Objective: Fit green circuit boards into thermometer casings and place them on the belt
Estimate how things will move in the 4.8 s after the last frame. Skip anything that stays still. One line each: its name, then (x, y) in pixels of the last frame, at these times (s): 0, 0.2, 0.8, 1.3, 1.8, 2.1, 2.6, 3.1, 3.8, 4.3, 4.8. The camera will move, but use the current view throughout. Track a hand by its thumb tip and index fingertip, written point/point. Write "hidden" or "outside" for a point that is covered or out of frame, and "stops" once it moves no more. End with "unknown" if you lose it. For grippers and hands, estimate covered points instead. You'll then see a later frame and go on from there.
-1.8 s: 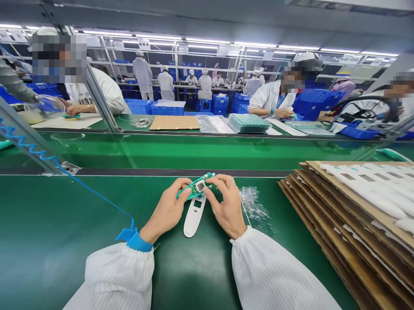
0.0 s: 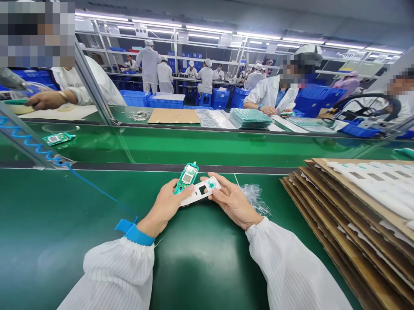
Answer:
green circuit board in teal frame: (186, 179) (183, 175) (203, 188) (208, 187) (208, 187) (210, 187) (204, 191) (203, 182) hidden hidden hidden
white thermometer casing: (200, 191) (198, 191) (204, 194) (209, 191) (209, 191) (211, 191) (204, 193) (205, 184) (217, 163) (222, 154) (238, 153)
left hand: (197, 184)/(192, 187) (177, 172)/(183, 175) (207, 199)/(208, 183) (204, 198)/(206, 184) (205, 197)/(206, 184) (206, 197)/(206, 185) (208, 199)/(202, 196) (197, 186)/(202, 186) (177, 188)/(179, 183) (177, 190)/(178, 184) (167, 177)/(167, 174)
right hand: (211, 188)/(207, 174) (211, 186)/(208, 175) (217, 179)/(210, 177) (221, 178)/(214, 181) (223, 178)/(213, 179) (224, 179)/(216, 180) (216, 181)/(206, 179) (201, 194)/(196, 180) unknown

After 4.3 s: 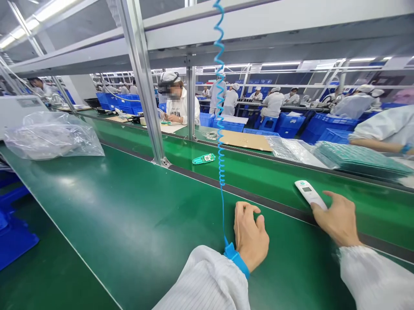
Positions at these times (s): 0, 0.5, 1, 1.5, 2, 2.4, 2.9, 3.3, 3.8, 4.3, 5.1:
white thermometer casing: (311, 195) (343, 204) (343, 204) (343, 204) (343, 204) (343, 204) (343, 204) (343, 204) (343, 204) (343, 204) hidden
green circuit board in teal frame: (204, 159) (204, 159) (234, 164) (345, 248) (319, 236) (308, 232) (307, 232) (307, 211) (334, 229) (373, 252) (387, 257)
white thermometer casing: hidden hidden hidden hidden hidden hidden hidden outside (332, 255) (310, 245) (315, 246)
left hand: (259, 220)/(262, 215) (244, 201)/(245, 198) (224, 170)/(224, 168) (277, 221)/(274, 217) (264, 220)/(264, 216) (270, 221)/(259, 213) (272, 219)/(261, 215) (280, 210)/(267, 209) (290, 216)/(284, 215) (312, 248)/(305, 229) (304, 250)/(303, 231)
right hand: (313, 202)/(318, 193) (293, 239)/(286, 230) (301, 242)/(290, 238) (313, 235)/(308, 230) (295, 241)/(293, 245) (365, 264)/(360, 256) outside outside (338, 231)/(326, 224) (324, 238)/(311, 227) (352, 236)/(322, 228)

